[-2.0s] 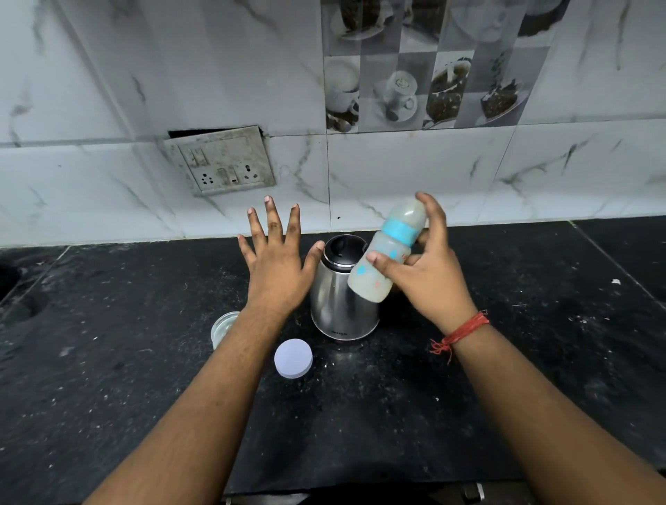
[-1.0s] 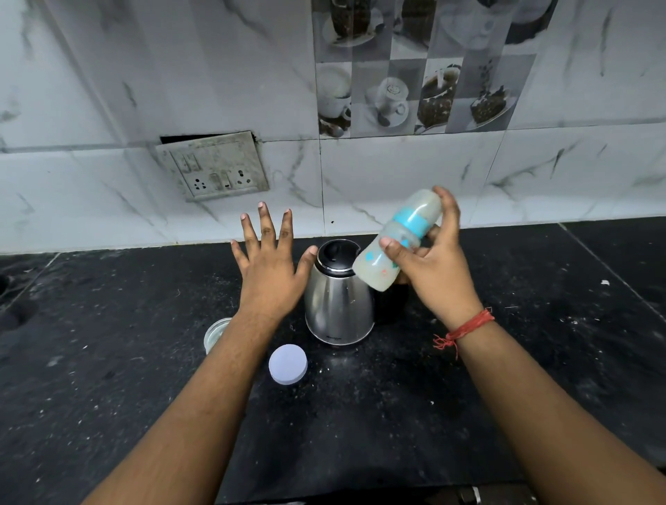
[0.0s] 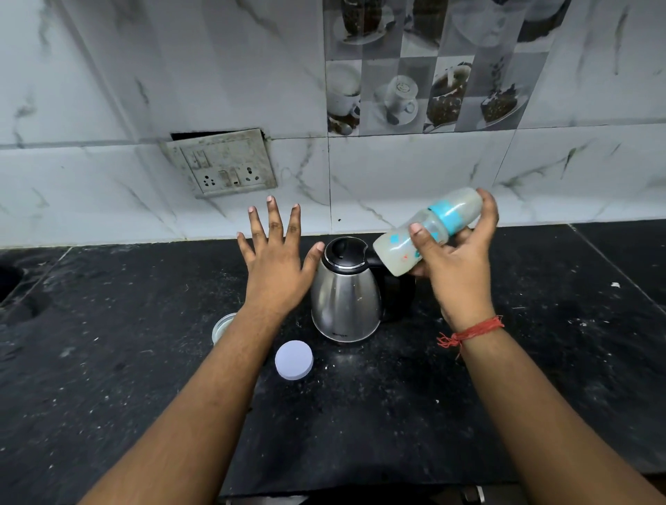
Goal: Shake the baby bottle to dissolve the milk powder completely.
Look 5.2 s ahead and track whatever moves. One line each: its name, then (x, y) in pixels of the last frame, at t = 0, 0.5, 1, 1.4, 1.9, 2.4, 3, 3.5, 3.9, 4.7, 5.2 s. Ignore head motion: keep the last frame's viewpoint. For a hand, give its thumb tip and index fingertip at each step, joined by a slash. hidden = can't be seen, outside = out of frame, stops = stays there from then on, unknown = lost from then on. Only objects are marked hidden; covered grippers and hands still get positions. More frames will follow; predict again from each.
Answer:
baby bottle with blue collar: (427, 232) (395, 249) (408, 231) (393, 248) (410, 236) (395, 253) (387, 258) (411, 235) (387, 253) (408, 233) (379, 254)
left hand: (321, 243)/(293, 207) (319, 242)/(293, 207) (316, 240)/(293, 206) (318, 240)/(294, 205) (314, 239)/(291, 205) (314, 238)/(291, 204) (313, 238)/(289, 203) (312, 236)/(287, 201) (315, 234)/(290, 199) (314, 226)/(288, 193) (313, 226)/(288, 193)
right hand: (411, 232)/(466, 193) (384, 250)/(421, 193) (392, 234)/(443, 183) (379, 252)/(419, 187) (395, 238)/(446, 196) (382, 252)/(425, 202) (374, 259)/(417, 203) (395, 238)/(447, 195) (374, 255)/(418, 197) (394, 235)/(445, 193) (364, 255)/(401, 197)

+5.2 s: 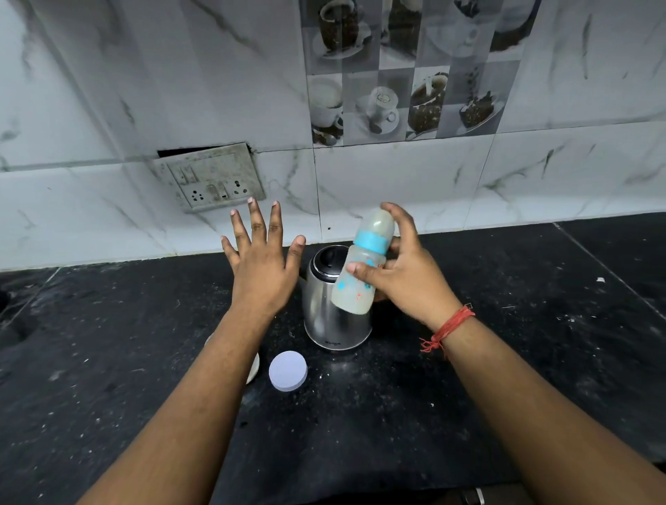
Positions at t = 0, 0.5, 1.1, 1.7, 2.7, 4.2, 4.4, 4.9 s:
baby bottle with blue collar: (364, 261) (387, 241) (397, 237) (399, 230) (383, 241) (403, 229) (385, 242) (386, 243)
right hand: (349, 263)/(383, 205) (370, 243)/(425, 196) (379, 238)/(430, 198) (381, 232)/(429, 186) (369, 241)/(410, 192) (391, 227)/(436, 190) (373, 241)/(412, 193) (375, 242)/(412, 194)

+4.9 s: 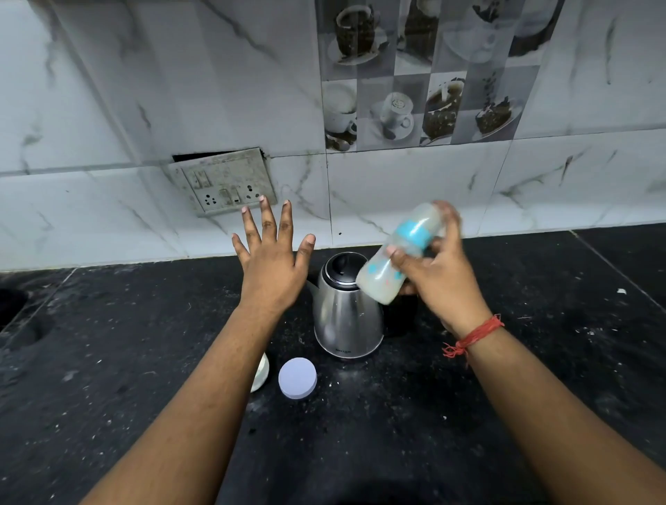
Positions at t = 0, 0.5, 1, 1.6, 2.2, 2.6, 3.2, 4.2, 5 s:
baby bottle with blue collar: (401, 253) (413, 244) (386, 267) (386, 269) (391, 265) (406, 247) (396, 254) (420, 239) (382, 270)
right hand: (390, 251)/(428, 203) (401, 243)/(448, 204) (372, 269)/(405, 211) (373, 272)/(404, 213) (381, 266)/(412, 209) (395, 246)/(439, 201) (381, 253)/(421, 203) (406, 239)/(450, 195) (369, 271)/(399, 212)

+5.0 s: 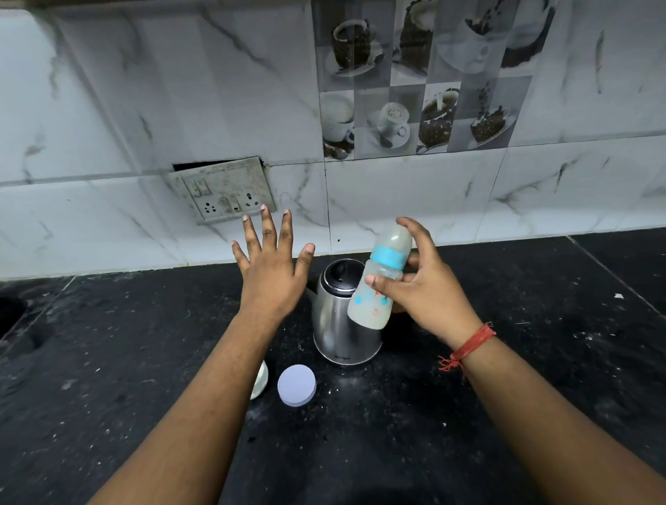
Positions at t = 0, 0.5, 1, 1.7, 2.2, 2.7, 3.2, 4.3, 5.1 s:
baby bottle with blue collar: (380, 277) (404, 253) (397, 262) (407, 257) (387, 275) (402, 256) (404, 253) (387, 277) (410, 254)
right hand: (367, 277)/(396, 220) (392, 253)/(433, 210) (383, 261)/(423, 209) (393, 256)/(439, 212) (376, 274)/(407, 220) (390, 256)/(431, 207) (392, 252)/(431, 204) (376, 276)/(403, 220) (397, 254)/(444, 214)

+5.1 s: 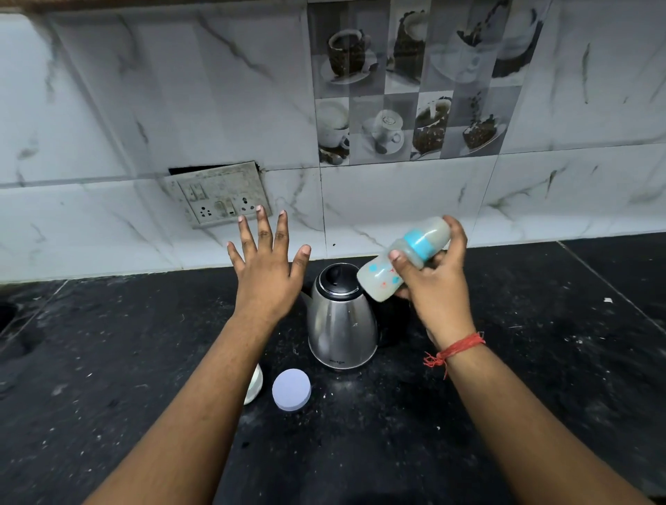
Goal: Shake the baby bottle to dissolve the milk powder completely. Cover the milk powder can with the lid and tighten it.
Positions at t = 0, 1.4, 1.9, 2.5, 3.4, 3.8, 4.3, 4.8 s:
baby bottle with blue collar: (404, 258) (401, 373) (402, 381) (394, 386) stops
clear milk powder jar: (254, 384) (254, 384) (254, 384) (254, 384) (254, 384) (167, 372) (202, 363) (268, 347)
round lavender lid: (291, 389) (291, 389) (291, 389) (276, 390) (260, 391) (262, 379) (250, 333) (294, 332)
left hand: (306, 246)/(280, 212) (352, 363)/(334, 321) (351, 379)/(333, 336) (311, 363)/(292, 323) (240, 403)/(206, 357) (250, 395)/(228, 354) (282, 383)/(256, 335) (313, 368)/(294, 311)
right hand: (391, 258)/(437, 219) (389, 384)/(408, 339) (389, 401)/(409, 346) (326, 377)/(339, 334) (274, 408)/(285, 370) (275, 395)/(291, 356) (264, 346)/(273, 313) (300, 350)/(284, 307)

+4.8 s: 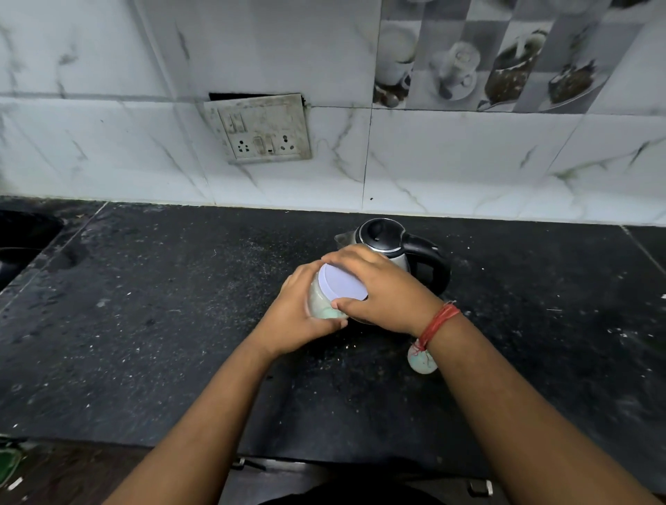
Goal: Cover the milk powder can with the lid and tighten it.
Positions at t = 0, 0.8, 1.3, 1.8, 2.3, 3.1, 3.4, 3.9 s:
clear milk powder jar: (327, 297) (319, 274) (320, 276) (324, 275) (320, 279) (320, 285) (318, 293) (291, 321)
round lavender lid: (341, 283) (336, 257) (339, 257) (343, 253) (341, 260) (338, 267) (331, 269) (297, 300)
left hand: (345, 321)/(332, 262) (338, 300)/(322, 245) (344, 303)/(329, 244) (346, 299)/(329, 235) (337, 303)/(329, 241) (338, 310)/(336, 248) (342, 314)/(328, 254) (315, 337)/(297, 289)
right hand: (335, 302)/(324, 256) (338, 255)/(360, 251) (320, 259)/(347, 244) (318, 257)/(352, 249) (329, 284)/(324, 229) (319, 287)/(333, 240) (314, 279)/(332, 250) (287, 320)/(300, 273)

